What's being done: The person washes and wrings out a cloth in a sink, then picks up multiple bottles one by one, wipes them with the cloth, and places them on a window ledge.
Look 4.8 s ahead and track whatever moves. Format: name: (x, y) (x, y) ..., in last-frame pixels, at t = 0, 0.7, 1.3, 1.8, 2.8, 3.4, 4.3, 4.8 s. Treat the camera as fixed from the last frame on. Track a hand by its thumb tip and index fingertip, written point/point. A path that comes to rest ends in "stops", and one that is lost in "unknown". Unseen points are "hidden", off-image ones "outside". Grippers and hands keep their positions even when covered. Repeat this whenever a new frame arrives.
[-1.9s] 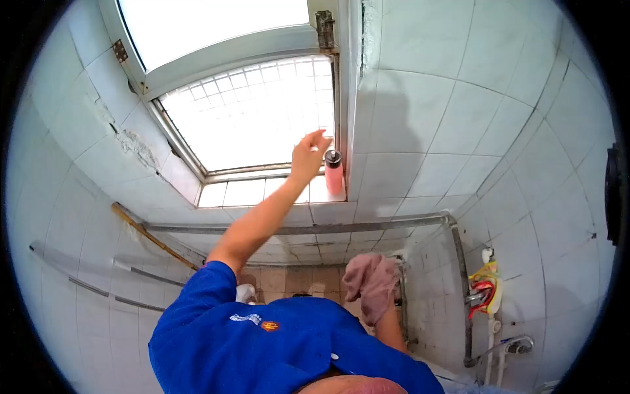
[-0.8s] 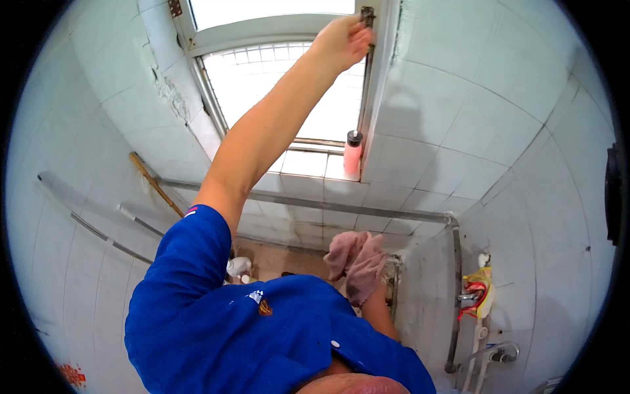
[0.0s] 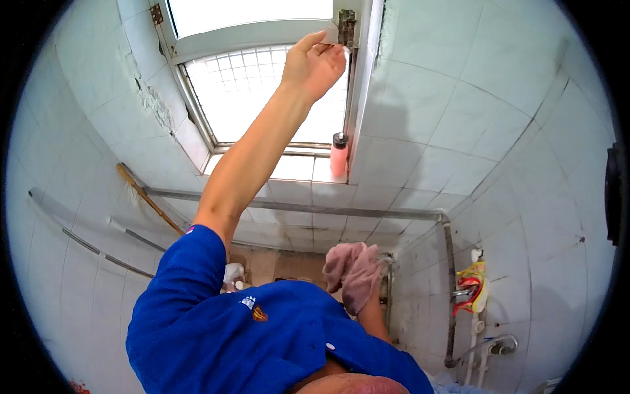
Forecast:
pink cloth: (352, 272) (308, 255) (240, 265) (252, 275) (274, 304) (269, 313) (265, 283) (277, 283)
frosted glass window sash: (254, 20) (86, 108) (72, 153) (63, 137) stops
left hand: (320, 34)/(333, 38) (99, 186)/(107, 177) (68, 195)/(72, 194) (221, 245)/(244, 269) (234, 321)/(230, 318) (244, 292)/(242, 279) (251, 287)/(247, 270) (257, 286)/(243, 253)
right hand: (376, 243)/(345, 258) (294, 240)/(296, 236) (226, 254)/(233, 238) (231, 273)/(245, 253) (265, 308)/(280, 290) (267, 315)/(280, 306) (245, 292)/(250, 279) (260, 273)/(257, 260)

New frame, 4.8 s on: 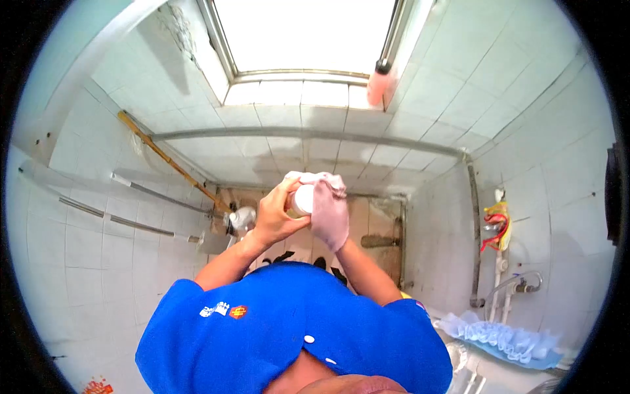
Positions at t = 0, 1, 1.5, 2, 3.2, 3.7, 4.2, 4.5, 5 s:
pink cloth: (331, 209) (284, 176) (266, 193) (290, 198) (299, 195) (288, 212) (268, 220) (287, 212) (335, 190)
yellow bottle with white cap: (302, 201) (312, 120) (255, 139) (265, 140) (295, 173) (280, 157) (278, 149) (299, 148) (339, 152)
left hand: (308, 214)/(296, 174) (273, 171)/(276, 153) (219, 144)/(243, 111) (258, 157)/(248, 119) (278, 206)/(278, 162) (256, 193)/(258, 145) (261, 172)/(246, 129) (280, 186)/(270, 134) (322, 179)/(318, 142)
right hand: (310, 199)/(307, 184) (258, 169)/(262, 142) (236, 185)/(237, 148) (277, 175)/(276, 166) (297, 164)/(288, 147) (258, 215)/(275, 175) (277, 175)/(249, 196) (309, 177)/(286, 181) (336, 182)/(338, 160)

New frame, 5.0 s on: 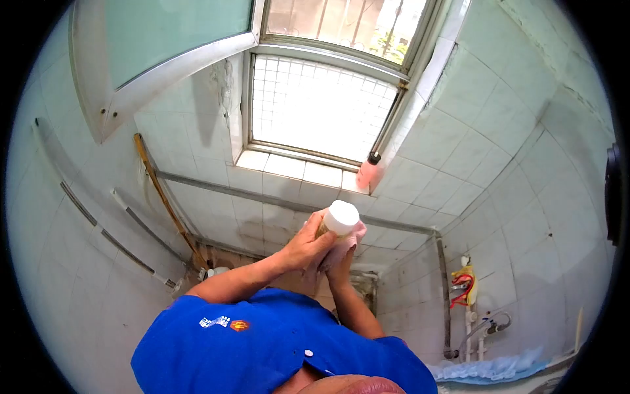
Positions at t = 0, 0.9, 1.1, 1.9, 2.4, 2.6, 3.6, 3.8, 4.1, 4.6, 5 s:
pink cloth: (338, 249) (333, 263) (371, 242) (385, 228) (377, 220) (378, 225) (291, 284) (273, 300) (267, 315) (275, 301) (292, 275)
yellow bottle with white cap: (338, 223) (331, 195) (328, 172) (354, 166) stops
pink refill pouch with white spout: hidden hidden hidden hidden hidden hidden (228, 280) (228, 280) (230, 277) (243, 271) (279, 251)
left hand: (336, 237)/(332, 211) (350, 200)/(335, 176) (347, 161)/(332, 146) (366, 153)/(354, 140) (357, 207)/(359, 195) (360, 257)/(367, 237) (239, 319)/(237, 315) (224, 312)/(218, 306) (228, 289)/(223, 281) (235, 283)/(234, 278) (273, 273)/(273, 262)
right hand: (341, 243)/(340, 228) (354, 241)/(330, 240) (397, 239)/(378, 230) (404, 226)/(399, 223) (373, 212)/(371, 212) (367, 221)/(369, 215) (275, 279)/(278, 272) (264, 300)/(267, 295) (260, 316)/(262, 313) (268, 298)/(270, 292) (281, 268)/(283, 260)

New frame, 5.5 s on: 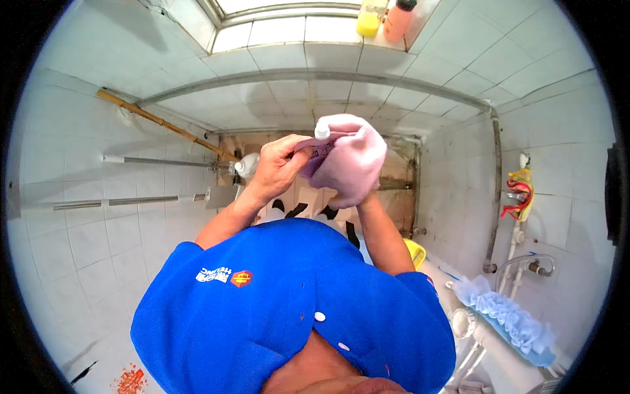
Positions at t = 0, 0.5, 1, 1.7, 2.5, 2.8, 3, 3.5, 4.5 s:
pink cloth: (352, 158) (330, 158) (339, 163) (385, 113) outside outside outside outside (438, 156)
pink refill pouch with white spout: (315, 158) (265, 181) (265, 182) (320, 108) outside outside outside outside (429, 153)
left hand: (309, 151)/(315, 144) (290, 142)/(296, 137) (293, 142)/(304, 138) (340, 98)/(348, 91) (343, 7)/(353, 16) (341, 4)/(351, 12) (340, 6)/(350, 13) (337, 5)/(345, 13) (414, 131)/(418, 121)
right hand: (324, 159)/(336, 123) (298, 143)/(291, 125) (309, 132)/(299, 108) (361, 70)/(355, 70) outside outside outside outside (428, 110)/(438, 117)

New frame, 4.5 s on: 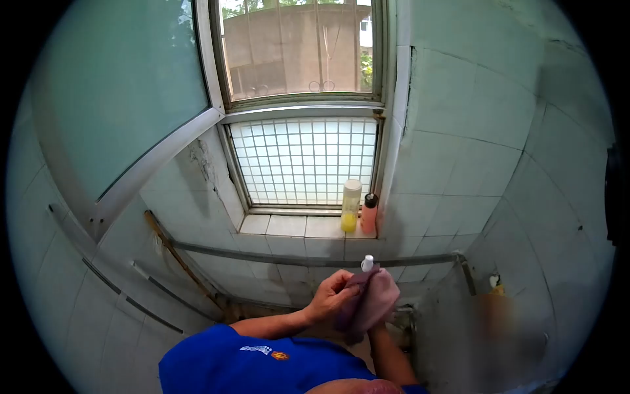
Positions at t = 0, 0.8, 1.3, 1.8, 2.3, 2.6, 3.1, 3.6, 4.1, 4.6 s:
pink cloth: (376, 301) (305, 301) (302, 308) (296, 310) (324, 286) (334, 299) (303, 300) (309, 314) (317, 311) (348, 329)
pink refill pouch with white spout: (353, 295) (295, 273) (274, 258) (288, 281) (287, 296) (290, 299) (278, 265) (289, 261) (300, 223) (335, 203)
left hand: (356, 289)/(361, 284) (290, 270)/(315, 263) (259, 243)/(282, 244) (287, 265)/(291, 259) (288, 288)/(316, 285) (289, 287)/(310, 291) (269, 250)/(295, 243) (290, 275)/(302, 266) (304, 228)/(309, 229) (338, 212)/(334, 201)
right hand: (366, 276)/(373, 279) (294, 277)/(315, 256) (291, 296)/(303, 284) (277, 288)/(292, 268) (310, 267)/(321, 252) (317, 264)/(314, 258) (299, 281)/(304, 272) (309, 280)/(302, 290) (315, 287)/(305, 295) (354, 301)/(335, 307)

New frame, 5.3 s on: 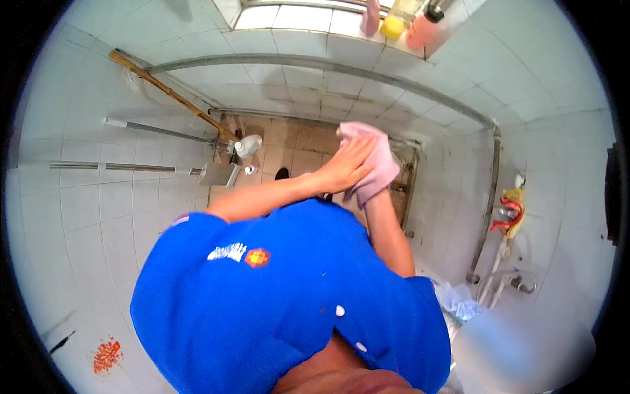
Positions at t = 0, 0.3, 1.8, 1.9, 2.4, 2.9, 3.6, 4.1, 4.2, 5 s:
pink cloth: (374, 163) (361, 154) (297, 195) (298, 194) (303, 176) (327, 170) (299, 181) (284, 167) (285, 155) (287, 162)
white pump bottle with blue collar: (250, 170) (250, 170) (254, 164) (257, 166) (282, 160) (311, 149) (239, 182) (197, 182) (197, 176) (246, 130)
left hand: (368, 167)/(373, 148) (313, 176)/(316, 168) (252, 172)/(249, 168) (253, 173)/(251, 169) (277, 169)/(278, 160) (299, 156)/(301, 139) (262, 119)/(292, 128) (233, 122)/(250, 112) (237, 128)/(245, 110) (274, 108)/(258, 72)
right hand: (380, 139)/(366, 133) (338, 155)/(345, 138) (290, 204)/(291, 193) (292, 202)/(292, 191) (289, 171)/(293, 160) (306, 152)/(322, 131) (264, 154)/(266, 128) (262, 131)/(275, 115) (259, 127)/(270, 108) (264, 154)/(276, 135)

